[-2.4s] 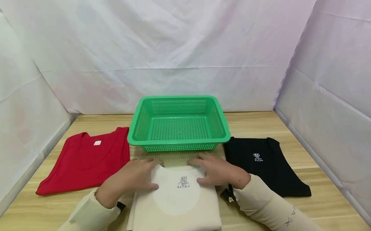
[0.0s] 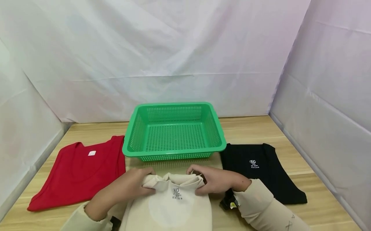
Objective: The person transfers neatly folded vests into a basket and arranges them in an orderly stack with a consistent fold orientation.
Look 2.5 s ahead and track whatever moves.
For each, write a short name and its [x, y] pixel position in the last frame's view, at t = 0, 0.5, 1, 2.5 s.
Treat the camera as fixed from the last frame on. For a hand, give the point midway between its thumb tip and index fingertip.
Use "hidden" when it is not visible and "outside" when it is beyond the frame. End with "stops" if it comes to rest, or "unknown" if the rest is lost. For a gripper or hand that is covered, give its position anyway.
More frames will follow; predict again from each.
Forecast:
cream folded vest: [169, 209] [174, 213] [174, 215] [177, 190]
left hand: [154, 190] [158, 196] [150, 206] [151, 179]
right hand: [191, 188] [190, 187] [193, 201] [203, 175]

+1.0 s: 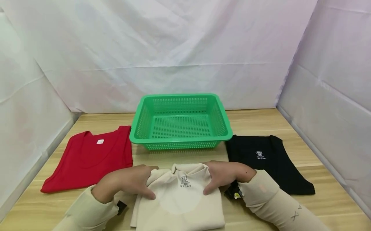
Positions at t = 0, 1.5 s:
cream folded vest: [180, 200] [183, 176]
left hand: [156, 191] [158, 165]
right hand: [198, 188] [208, 163]

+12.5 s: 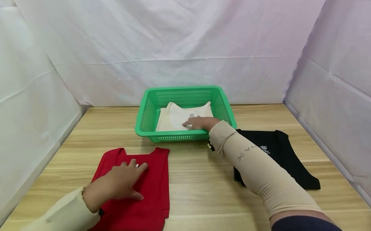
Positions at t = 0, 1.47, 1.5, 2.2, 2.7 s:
red folded vest: [132, 191] [165, 187] [166, 187] [172, 184] [180, 182]
left hand: [142, 186] [177, 182] [178, 182] [184, 177] [191, 178]

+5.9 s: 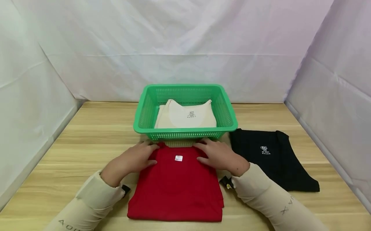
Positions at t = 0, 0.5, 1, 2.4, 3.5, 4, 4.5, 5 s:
left hand: [157, 156] [157, 157] [157, 161] [167, 151] [164, 163] [167, 161] [165, 163] [167, 165]
right hand: [196, 153] [197, 154] [197, 157] [195, 157] [200, 162] [193, 166] [193, 168] [192, 173]

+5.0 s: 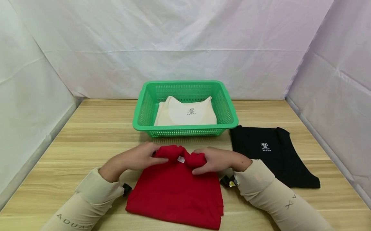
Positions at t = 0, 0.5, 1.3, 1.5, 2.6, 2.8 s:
red folded vest: [177, 186] [177, 185] [179, 165] [180, 164] [183, 154] [183, 151]
left hand: [167, 162] [165, 159] [162, 147] [162, 146] [157, 136] [156, 131]
right hand: [192, 171] [194, 163] [196, 140] [196, 139] [203, 134] [204, 131]

